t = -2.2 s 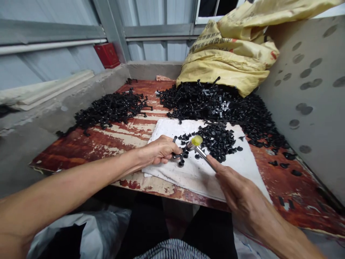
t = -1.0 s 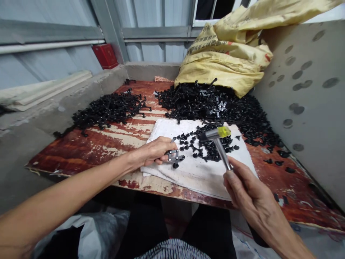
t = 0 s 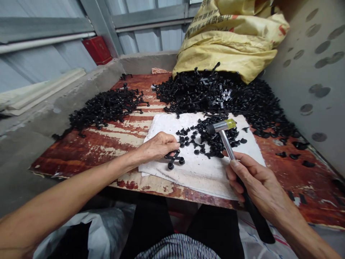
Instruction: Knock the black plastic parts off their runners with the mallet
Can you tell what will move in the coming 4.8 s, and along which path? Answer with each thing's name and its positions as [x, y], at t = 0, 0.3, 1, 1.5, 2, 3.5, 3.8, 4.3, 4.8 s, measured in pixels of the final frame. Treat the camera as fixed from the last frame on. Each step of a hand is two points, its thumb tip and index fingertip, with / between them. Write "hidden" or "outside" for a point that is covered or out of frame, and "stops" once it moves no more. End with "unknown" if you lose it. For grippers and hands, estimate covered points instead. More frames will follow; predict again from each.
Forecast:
mallet with yellow and black head: [237, 169] [237, 169] [237, 168] [226, 158] [216, 157] [234, 169] stops
black plastic branched runner: [172, 158] [171, 157] [171, 157] [169, 157] [167, 157] [180, 152] [180, 152] [180, 152] [177, 149]
right hand: [228, 160]/[225, 162] [229, 160]/[225, 163] [229, 160]/[224, 161] [223, 164]/[211, 136] [215, 164]/[202, 141] [220, 157]/[222, 171] [221, 157]/[222, 171] [222, 157]/[224, 170] [224, 157]/[225, 171]

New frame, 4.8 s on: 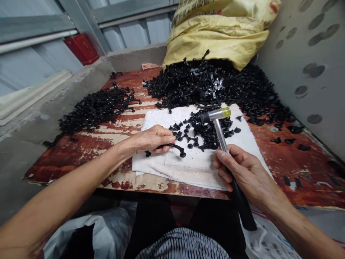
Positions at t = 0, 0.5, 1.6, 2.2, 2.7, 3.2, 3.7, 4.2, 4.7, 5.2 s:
mallet with yellow and black head: [227, 158] [225, 158] [208, 149] [207, 147] [227, 141] [233, 142] [222, 143] [229, 145] [232, 145] [255, 159]
black plastic branched runner: hidden hidden hidden hidden hidden [170, 110] [173, 117] [180, 119] [202, 139] [241, 138]
small heap of black plastic caps: [208, 129] [208, 129] [208, 129] [208, 129] [208, 129] [208, 129] [208, 129] [208, 129] [208, 129] [214, 124]
left hand: [177, 141]/[172, 147] [176, 143]/[170, 151] [177, 143]/[174, 150] [177, 146]/[172, 155] [144, 103]/[151, 101] [159, 109]/[170, 108] [172, 114]/[173, 111] [179, 122]/[179, 118] [198, 138]/[197, 128] [206, 136]/[210, 131]
right hand: [215, 149]/[218, 163] [215, 151]/[215, 160] [220, 157]/[201, 132] [212, 154]/[201, 136] [219, 134]/[216, 134] [219, 133]/[216, 143] [210, 128]/[205, 131] [215, 131]/[217, 136] [219, 132]/[217, 127] [240, 139]/[245, 137]

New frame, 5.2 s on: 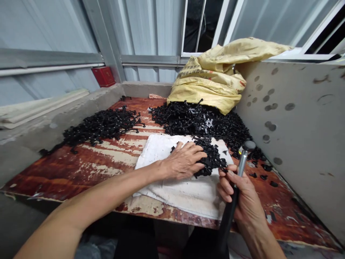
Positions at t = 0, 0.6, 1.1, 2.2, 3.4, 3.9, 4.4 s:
mallet with yellow and black head: [236, 189] [229, 188] [229, 186] [231, 187] [230, 184] stops
black plastic branched runner: [225, 170] [218, 170] stops
left hand: [200, 164]/[203, 161] [166, 160]/[170, 164] [162, 174]/[164, 175] [179, 181]/[185, 170] [161, 155]/[165, 156] [151, 159]/[153, 163] [151, 159]/[154, 161]
right hand: [224, 171]/[229, 170] [221, 171]/[222, 168] [220, 170]/[223, 168] [222, 170]/[225, 168] [218, 172]/[225, 169] stops

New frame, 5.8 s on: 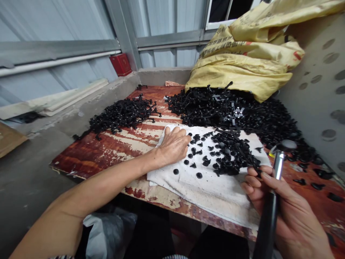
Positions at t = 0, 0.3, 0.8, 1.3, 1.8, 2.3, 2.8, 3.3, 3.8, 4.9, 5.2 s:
left hand: [184, 145]/[184, 149] [176, 141]/[174, 146] [166, 152]/[165, 156] [163, 152]/[164, 155] [167, 147]/[168, 150] [171, 147]/[173, 151] [172, 148]/[176, 149] [170, 155]/[172, 159] [173, 138]/[177, 141] [184, 141]/[182, 145] [181, 138]/[181, 143]

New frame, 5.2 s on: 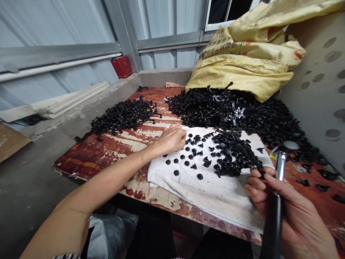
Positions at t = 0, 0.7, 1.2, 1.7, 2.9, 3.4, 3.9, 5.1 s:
mallet with yellow and black head: [277, 191] [262, 223] [258, 246] [216, 247] outside outside [261, 240] [250, 206]
black plastic branched runner: [261, 170] [215, 179] [215, 191] [187, 194] [186, 188] [186, 187] [185, 186] [200, 198]
left hand: [181, 140]/[182, 144] [228, 184]/[224, 187] [196, 187]/[195, 194] [197, 188]/[189, 199] [195, 177]/[189, 190] [197, 177]/[188, 189] [196, 177]/[188, 188] [201, 195]/[190, 209]
right hand: [257, 176]/[266, 171] [238, 197]/[236, 195] [235, 215]/[231, 211] [198, 225]/[193, 221] outside/[217, 240] [237, 258]/[215, 241] [253, 239]/[240, 201] [230, 195]/[226, 202]

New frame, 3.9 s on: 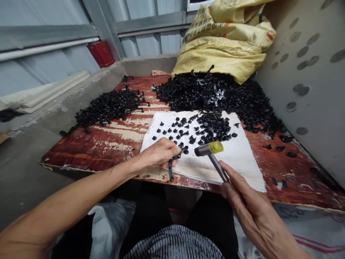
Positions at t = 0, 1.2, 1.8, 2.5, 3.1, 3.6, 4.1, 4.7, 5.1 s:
mallet with yellow and black head: [229, 186] [219, 161] [178, 160] [184, 160] [186, 160] [195, 160] [194, 159] [194, 159] [192, 162]
black plastic branched runner: [172, 160] [185, 166] [164, 169] [162, 165] [145, 159] [152, 154] [153, 154] stops
left hand: [182, 152]/[174, 160] [185, 164]/[176, 175] [163, 166]/[157, 176] [164, 161]/[161, 166] [156, 151]/[148, 152] [160, 149]/[151, 150] stops
right hand: [224, 187]/[215, 163] [205, 156]/[203, 163] [166, 156]/[170, 161] [168, 156]/[176, 156] [170, 154]/[176, 159] [183, 152]/[186, 159] [184, 152]/[187, 159] [185, 153]/[185, 157] [191, 164]/[179, 142]

